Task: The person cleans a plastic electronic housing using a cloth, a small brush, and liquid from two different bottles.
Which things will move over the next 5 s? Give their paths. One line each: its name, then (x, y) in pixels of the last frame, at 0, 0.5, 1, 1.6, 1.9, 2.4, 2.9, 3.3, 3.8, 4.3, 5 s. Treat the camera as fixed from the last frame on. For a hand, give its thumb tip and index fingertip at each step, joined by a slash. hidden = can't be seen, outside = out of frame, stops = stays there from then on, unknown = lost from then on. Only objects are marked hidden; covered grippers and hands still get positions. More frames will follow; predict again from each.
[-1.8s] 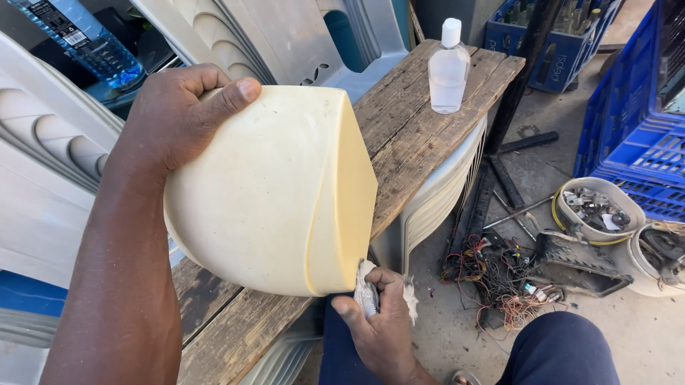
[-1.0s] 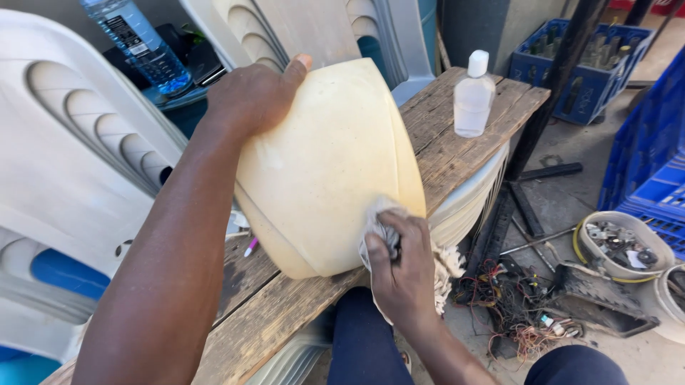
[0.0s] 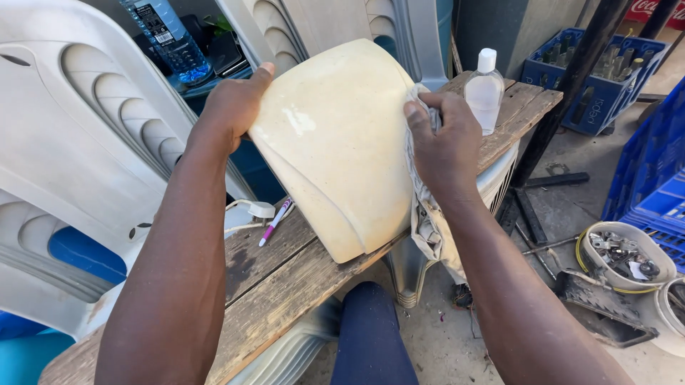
cream plastic electronic housing: (337, 148) (323, 132) (325, 132) (333, 134) (361, 140) (350, 158) (351, 164) (348, 161) (352, 172) (366, 180) (362, 185)
ragged off-white cloth: (430, 198) (404, 190) (407, 218) (386, 265) (403, 260) (407, 249) (442, 257) (503, 211) (486, 256) (487, 254) (451, 313)
small clear bottle with white cap: (484, 96) (484, 96) (484, 96) (484, 96) (484, 96) (484, 96) (484, 96) (465, 163) (535, 155) (524, 164) (481, 296)
left hand: (270, 61)/(272, 94) (298, 49)/(277, 56) (287, 52)/(278, 59) (228, 75)/(249, 89) (251, 92)/(267, 111) (254, 139)/(257, 146) (256, 135)/(264, 129) (260, 133)/(268, 120) (248, 151)/(265, 142) (257, 177)/(271, 173) (433, 313)/(434, 310)
right hand: (413, 101)/(421, 96) (357, 47)/(366, 50) (383, 88)/(387, 75) (410, 167)/(403, 179) (420, 175)/(427, 190) (405, 143)/(431, 154) (487, 182)/(489, 165) (480, 168)/(449, 153) (513, 168)/(529, 154) (560, 144)/(540, 117) (526, 274)/(520, 272)

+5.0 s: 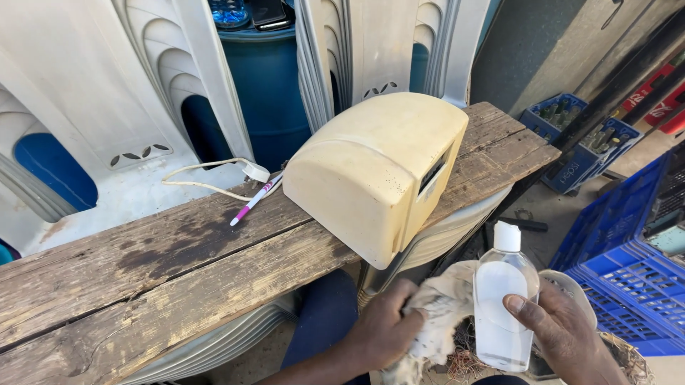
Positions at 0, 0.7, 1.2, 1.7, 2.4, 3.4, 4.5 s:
cream plastic electronic housing: (377, 173) (377, 173) (377, 173) (377, 173) (377, 173) (377, 173) (374, 188)
ragged off-white cloth: (437, 315) (335, 273) (335, 266) (337, 266) (339, 263) (314, 225) (331, 230)
small clear bottle with white cap: (504, 302) (526, 215) (463, 118) (440, 95) (490, 111) (491, 142) (496, 144)
left hand: (421, 311)/(420, 309) (312, 220)/(286, 193) (331, 241)/(310, 212) (332, 246)/(312, 218) (333, 241)/(315, 213) (319, 93)/(317, 85) (421, 146)/(421, 126)
right hand: (509, 297)/(499, 294) (494, 229)/(500, 197) (457, 141)/(452, 118) (438, 123)/(445, 101) (477, 139)/(483, 114) (481, 148)/(507, 146) (456, 138)/(447, 113)

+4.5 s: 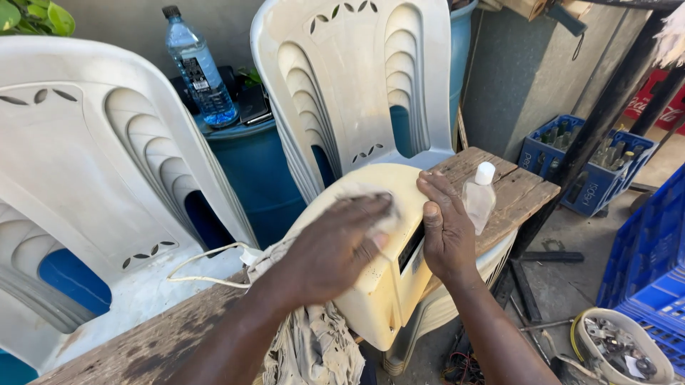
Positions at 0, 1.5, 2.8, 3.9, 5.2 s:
cream plastic electronic housing: (369, 251) (368, 234) (373, 220) (365, 231) (362, 225)
ragged off-white cloth: (312, 321) (349, 327) (370, 362) (400, 364) (459, 344)
left hand: (388, 224)/(392, 197) (402, 259)/(405, 217) (379, 185)/(381, 177) (383, 190)/(388, 183) (373, 195)/(376, 182)
right hand: (432, 201)/(422, 175) (461, 209)/(463, 177) (383, 272)/(386, 257) (440, 251)/(434, 252) (418, 288)/(411, 287)

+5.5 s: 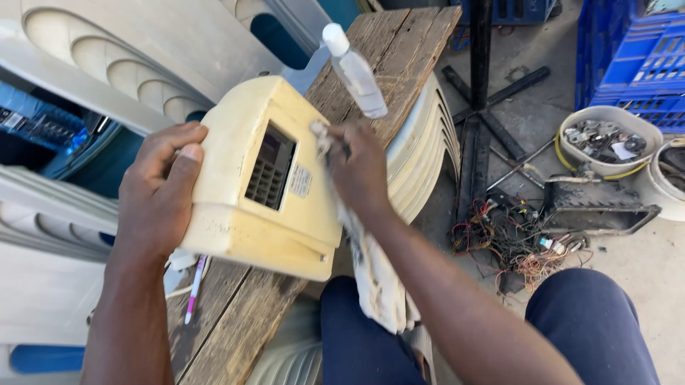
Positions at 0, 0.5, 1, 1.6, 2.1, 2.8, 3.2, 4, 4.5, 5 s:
cream plastic electronic housing: (265, 180) (268, 176) (270, 170) (266, 178) (255, 172) (220, 221) (209, 232) (210, 232) (210, 237) (185, 232)
ragged off-white cloth: (372, 262) (377, 271) (369, 286) (392, 304) (356, 261) (382, 239) (316, 271) (306, 249) (314, 247) (273, 253)
left hand: (195, 148)/(205, 130) (197, 150)/(204, 133) (197, 148)/(205, 131) (194, 145)/(202, 127) (201, 140)/(204, 125) (197, 241)/(181, 166) (197, 241)/(177, 167) (198, 243)/(180, 169) (198, 242)/(180, 166) (101, 199)/(154, 160)
right hand: (331, 147)/(328, 141) (349, 172)/(346, 167) (305, 258)/(299, 238) (326, 297)/(330, 292) (354, 247)/(354, 240) (325, 210)/(324, 193) (285, 187)/(284, 170) (264, 158)/(268, 140) (208, 130)/(208, 117) (239, 195)/(254, 162)

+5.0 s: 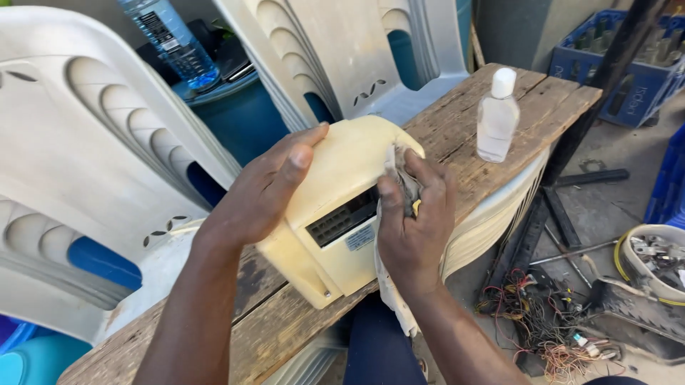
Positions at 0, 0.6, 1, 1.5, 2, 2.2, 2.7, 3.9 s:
cream plastic electronic housing: (337, 209) (339, 207) (344, 225) (349, 211) stops
ragged off-white cloth: (394, 257) (365, 248) (371, 281) (394, 305) (416, 296) (402, 309) (411, 255) (403, 309)
left hand: (305, 156)/(324, 135) (310, 154)/(320, 128) (309, 156)/(321, 130) (304, 155)/(318, 128) (310, 159)/(318, 130) (316, 168)/(321, 132) (327, 165)/(325, 130) (321, 168)/(319, 129)
right hand: (384, 194)/(406, 169) (366, 214)/(374, 194) (367, 222)/(374, 209) (328, 255)/(332, 240) (357, 277)/(358, 273) (338, 281)/(343, 269) (422, 222)/(426, 208) (351, 287)/(353, 281)

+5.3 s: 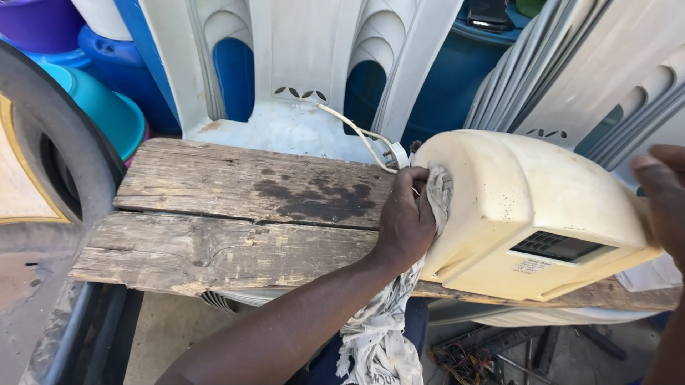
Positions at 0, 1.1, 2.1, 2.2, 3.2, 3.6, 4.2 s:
cream plastic electronic housing: (530, 214) (530, 214) (530, 214) (530, 214) (524, 213) (531, 209) (549, 223)
ragged off-white cloth: (385, 315) (392, 284) (369, 290) (367, 296) (387, 303) (405, 291) (404, 257)
small pink and white brush: (396, 199) (396, 199) (325, 155) (309, 145) hidden hidden hidden
left hand: (432, 187)/(425, 170) (443, 224)/(442, 211) (424, 238)/(420, 244) (424, 240)/(427, 240) (432, 209)/(434, 206) (449, 193)/(457, 164) (465, 117)/(463, 138)
right hand: (633, 167)/(643, 169) (584, 159)/(579, 143) (351, 177)/(356, 175) (323, 148)/(314, 148) (564, 146)/(568, 178) (561, 135)/(554, 141) (576, 142)/(560, 150)

